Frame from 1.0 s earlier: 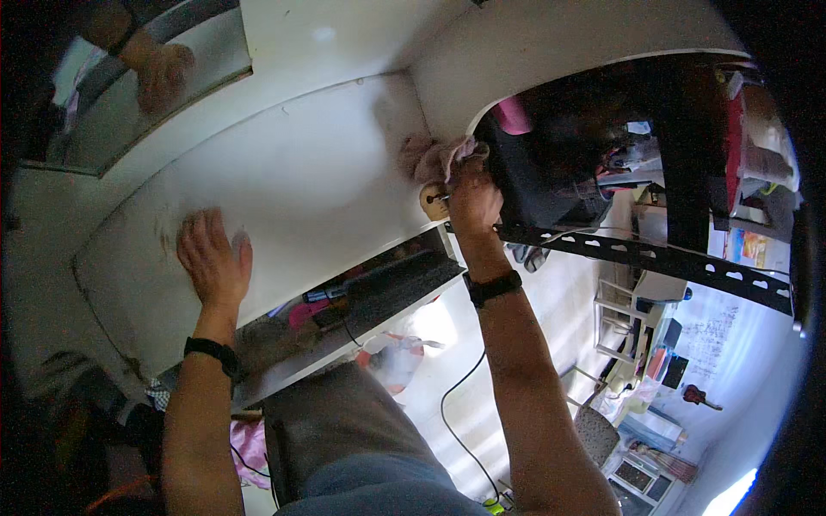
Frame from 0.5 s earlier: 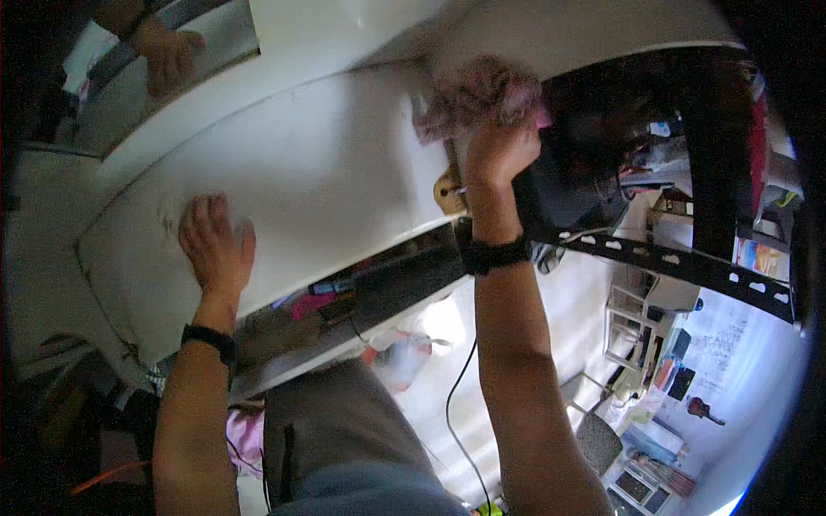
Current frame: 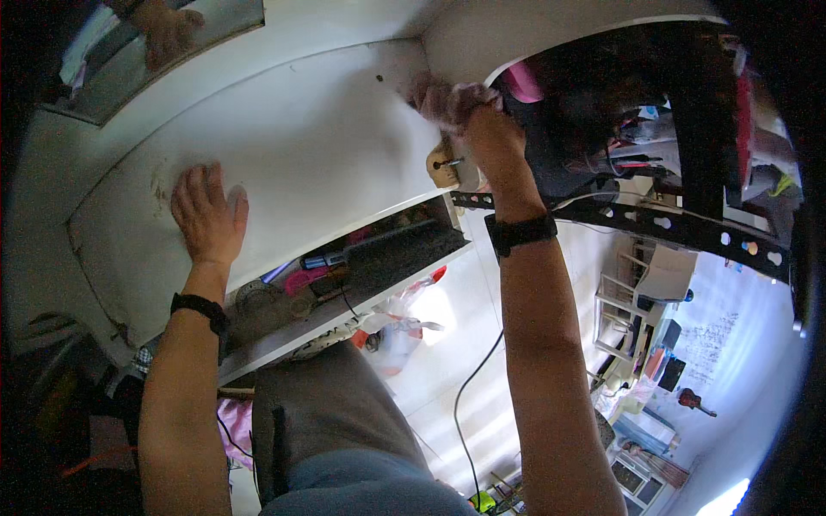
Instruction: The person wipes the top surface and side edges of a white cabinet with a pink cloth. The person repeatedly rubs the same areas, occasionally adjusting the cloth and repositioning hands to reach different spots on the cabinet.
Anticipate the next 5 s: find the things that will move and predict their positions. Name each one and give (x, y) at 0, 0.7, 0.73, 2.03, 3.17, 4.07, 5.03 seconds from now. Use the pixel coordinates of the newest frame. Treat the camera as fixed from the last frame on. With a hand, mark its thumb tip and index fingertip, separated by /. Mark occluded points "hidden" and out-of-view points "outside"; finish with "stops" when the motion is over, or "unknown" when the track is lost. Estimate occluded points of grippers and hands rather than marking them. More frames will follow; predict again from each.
pink cloth: (452, 102) (468, 86) (469, 82) (480, 92) (368, 57) (290, 216) (493, 454)
left hand: (235, 193)/(214, 162) (241, 195)/(219, 166) (241, 196)/(220, 167) (235, 191)/(215, 162) (250, 197)/(225, 168) (194, 366)/(177, 358) (418, 419)/(424, 402)
right hand: (460, 122)/(465, 115) (476, 93)/(491, 93) (479, 89)/(495, 90) (488, 106)/(514, 103) (315, 74)/(371, 59) (301, 255)/(296, 245) (486, 461)/(499, 458)

